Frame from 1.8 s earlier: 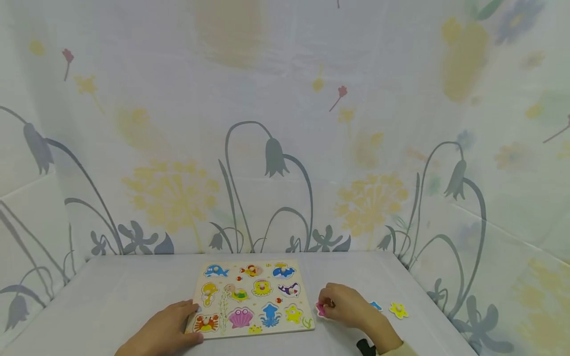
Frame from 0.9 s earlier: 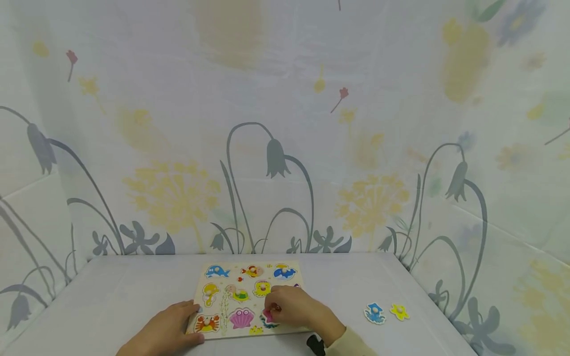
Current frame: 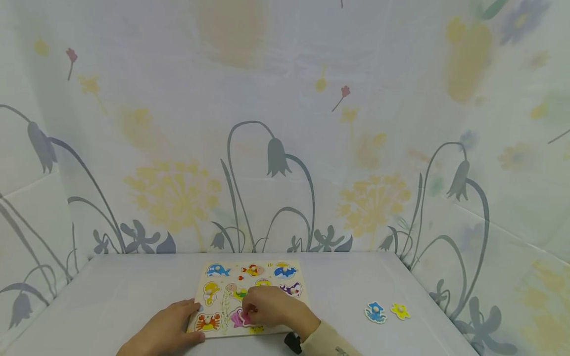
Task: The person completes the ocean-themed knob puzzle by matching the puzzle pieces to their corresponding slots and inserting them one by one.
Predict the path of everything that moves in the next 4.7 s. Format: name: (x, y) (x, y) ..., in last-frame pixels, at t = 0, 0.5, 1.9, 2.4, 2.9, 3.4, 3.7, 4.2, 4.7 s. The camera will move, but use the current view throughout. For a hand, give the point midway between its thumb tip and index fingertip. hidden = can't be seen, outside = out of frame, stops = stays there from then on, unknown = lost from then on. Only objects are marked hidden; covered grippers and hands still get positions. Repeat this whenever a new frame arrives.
right hand: (249, 317) (244, 318) (239, 317) (239, 317) (240, 316) (269, 307) (294, 302) (326, 297) (347, 298)

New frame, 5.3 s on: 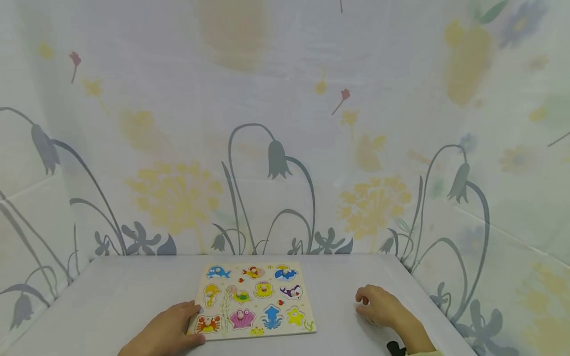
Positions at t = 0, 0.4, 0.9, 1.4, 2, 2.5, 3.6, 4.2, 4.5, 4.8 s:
blue squid puzzle piece: (376, 316) (376, 316) (376, 316) (376, 315) (357, 314) (342, 318) (291, 316) (274, 317) stops
right hand: (359, 305) (365, 306) (376, 312) (376, 311) (359, 309) (342, 313) (291, 311) (276, 311) (273, 314) (271, 314)

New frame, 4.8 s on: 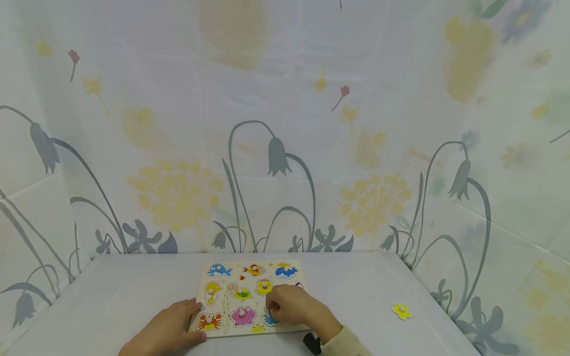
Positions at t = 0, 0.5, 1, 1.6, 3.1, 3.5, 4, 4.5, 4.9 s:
right hand: (272, 311) (272, 312) (288, 307) (339, 299) (390, 302) (394, 305) (401, 309) (401, 309) (395, 308)

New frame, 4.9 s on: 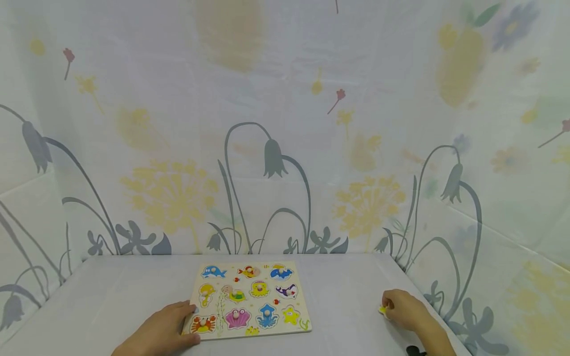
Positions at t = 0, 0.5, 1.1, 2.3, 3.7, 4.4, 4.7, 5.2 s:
yellow starfish puzzle piece: (386, 311) (368, 309) (354, 311) (306, 310) (290, 315) stops
right hand: (388, 310) (371, 310) (356, 310) (306, 307) (289, 311) stops

